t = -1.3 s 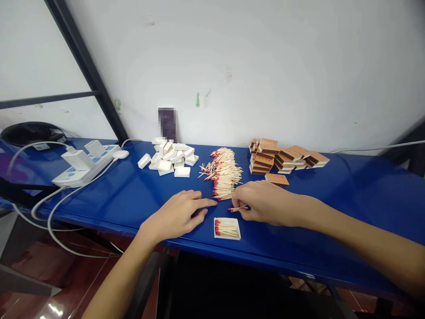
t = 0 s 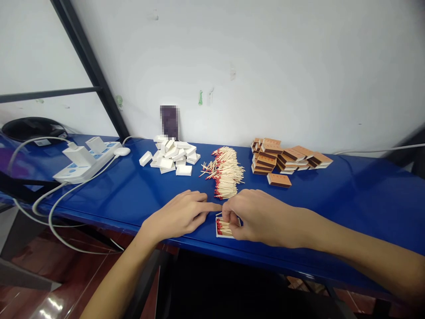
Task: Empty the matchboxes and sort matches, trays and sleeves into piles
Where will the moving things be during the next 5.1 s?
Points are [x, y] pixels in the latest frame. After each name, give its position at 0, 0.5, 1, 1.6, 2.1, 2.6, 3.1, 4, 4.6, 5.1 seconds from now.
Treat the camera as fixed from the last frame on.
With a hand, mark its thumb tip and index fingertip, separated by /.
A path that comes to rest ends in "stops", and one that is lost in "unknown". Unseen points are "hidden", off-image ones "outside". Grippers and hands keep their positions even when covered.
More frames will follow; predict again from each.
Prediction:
single red-tipped match: hidden [221, 207] [219, 209] [219, 206] [216, 198] [215, 197] [222, 196] hidden hidden hidden
left hand: [207, 210]/[223, 210] [211, 214]/[220, 212] [212, 212]/[221, 211] [214, 210]/[221, 206] [212, 204]/[211, 206] [211, 202]/[211, 205] [218, 215]/[216, 212] [219, 238]/[217, 221] [211, 204]/[215, 197] [211, 205]/[216, 197]
right hand: [237, 226]/[233, 229] [235, 221]/[234, 225] [227, 205]/[227, 211] [229, 204]/[231, 208] [221, 197]/[221, 200] [222, 196]/[218, 197] [221, 198]/[219, 201] [237, 195]/[236, 196] [230, 194]/[228, 195] [236, 196]/[234, 199]

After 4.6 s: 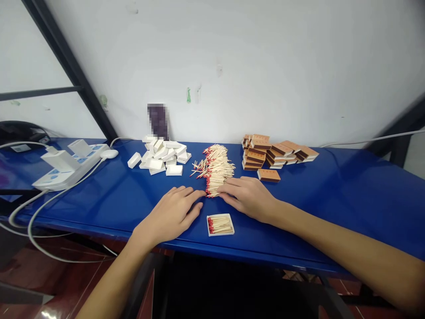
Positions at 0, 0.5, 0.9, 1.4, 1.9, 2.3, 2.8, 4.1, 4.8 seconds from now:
small bunch of red-tipped matches: hidden [217, 198] [218, 204] stops
left hand: [201, 204]/[206, 196] [202, 205]/[207, 197] [203, 207]/[207, 203] [200, 208]/[214, 200] [200, 208]/[212, 196] [201, 208]/[212, 197] [202, 208]/[212, 196] [202, 208]/[214, 198] [203, 209]/[211, 205]
right hand: [221, 193]/[219, 194] [227, 194]/[225, 197] [228, 204]/[227, 206] stops

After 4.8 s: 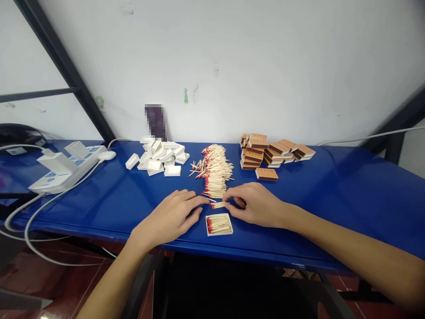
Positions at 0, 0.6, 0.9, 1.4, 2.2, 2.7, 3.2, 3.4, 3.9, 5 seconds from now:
white matchbox tray with matches: [219, 224] [219, 224] [219, 224] [219, 224] [219, 224] [219, 224] [219, 224] [219, 224] [219, 224] [219, 215]
brown matchbox sleeve: [266, 175] [266, 175] [266, 175] [266, 175] [266, 175] [266, 175] [266, 175] [266, 175] [266, 175] [247, 204]
small bunch of red-tipped matches: [218, 205] [218, 205] [218, 205] [217, 206] [217, 205] [216, 203] [215, 202] [218, 205] [219, 222] hidden
left hand: [201, 209]/[210, 205] [199, 210]/[209, 206] [200, 209]/[209, 205] [202, 209]/[211, 204] [215, 205]/[213, 207] [213, 203]/[211, 206] [211, 200]/[208, 205] [210, 206]/[209, 209] [213, 223]/[214, 224] [213, 220]/[224, 208]
right hand: [228, 205]/[225, 205] [230, 202]/[228, 205] [225, 205]/[224, 204] [225, 205]/[225, 207] [224, 205]/[222, 207] [223, 205]/[222, 206] [224, 204]/[222, 207] [227, 209]/[225, 212] [227, 227]/[228, 230] [254, 212]/[242, 200]

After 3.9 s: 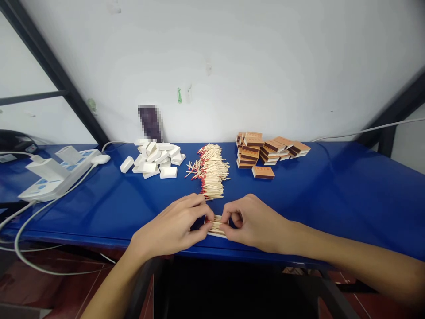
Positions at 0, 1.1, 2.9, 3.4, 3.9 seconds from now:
white matchbox tray with matches: [216, 228] [216, 217] hidden hidden hidden
brown matchbox sleeve: [263, 173] [244, 204] [264, 213] [326, 162] hidden
left hand: [210, 225]/[211, 226] [210, 222]/[221, 209] unknown
right hand: [225, 228]/[226, 232] [251, 212]/[240, 200] [272, 220]/[255, 216] [326, 167]/[311, 161] [294, 157]/[282, 152]

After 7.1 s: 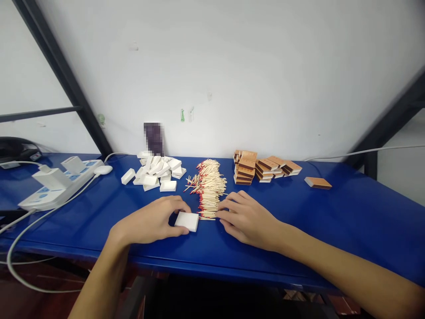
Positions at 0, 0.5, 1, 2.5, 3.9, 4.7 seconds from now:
empty white matchbox tray: [187, 222] [188, 200] [214, 220] [209, 244] stops
left hand: [188, 228]/[191, 216] [187, 211]/[193, 193] [206, 200]/[204, 212] [189, 213]/[199, 213] [194, 216]/[198, 219] [196, 219]/[199, 221]
right hand: [222, 220]/[218, 220] [220, 221]/[213, 218] [219, 226]/[212, 213] [220, 219]/[223, 222] [220, 223]/[217, 225] [225, 221]/[224, 225]

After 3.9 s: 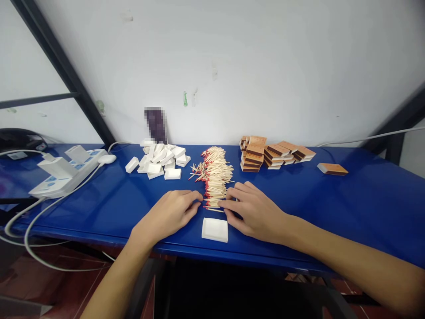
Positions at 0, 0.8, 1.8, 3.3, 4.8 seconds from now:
left hand: [199, 203]/[203, 206] [201, 205]/[204, 207] [201, 206]/[208, 207] [198, 203]/[205, 201] [199, 204]/[210, 200]

